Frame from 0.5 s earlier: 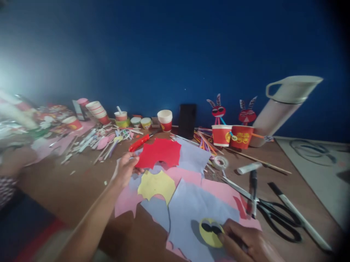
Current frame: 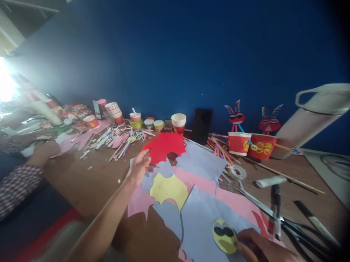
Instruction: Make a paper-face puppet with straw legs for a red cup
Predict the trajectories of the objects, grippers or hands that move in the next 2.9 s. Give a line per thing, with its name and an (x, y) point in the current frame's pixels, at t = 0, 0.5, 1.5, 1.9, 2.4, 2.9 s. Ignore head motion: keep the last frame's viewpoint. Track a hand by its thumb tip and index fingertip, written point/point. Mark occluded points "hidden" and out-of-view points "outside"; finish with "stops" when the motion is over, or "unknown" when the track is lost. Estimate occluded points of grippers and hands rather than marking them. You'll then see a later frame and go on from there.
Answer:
yellow paper face with black eyes: (233, 239) (234, 231) stops
large pale blue paper sheet: (211, 226) (211, 226) (211, 226) (211, 226) (235, 233) (231, 227)
left hand: (154, 156)/(151, 150) (161, 197)/(161, 182) (162, 221)/(164, 201) outside outside (215, 259)/(224, 254)

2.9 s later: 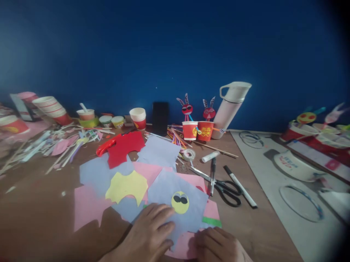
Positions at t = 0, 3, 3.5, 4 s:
pink paper scrap: (90, 206) (87, 231) outside (146, 212)
large pale blue paper sheet: (176, 202) (161, 179) stops
left hand: (167, 233)/(174, 226) (62, 214)/(74, 202) outside/(52, 253) unknown

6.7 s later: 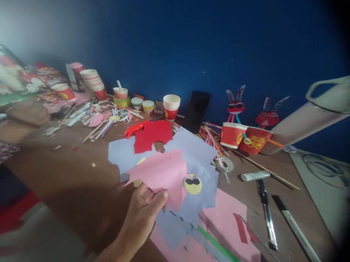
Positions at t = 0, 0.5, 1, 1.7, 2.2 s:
pink paper scrap: (161, 175) (170, 168) (171, 168) (171, 170) (172, 171)
left hand: (167, 190)/(163, 199) (186, 192)/(183, 193) (188, 187)/(190, 190) (193, 191)/(190, 187) (193, 194)/(189, 194)

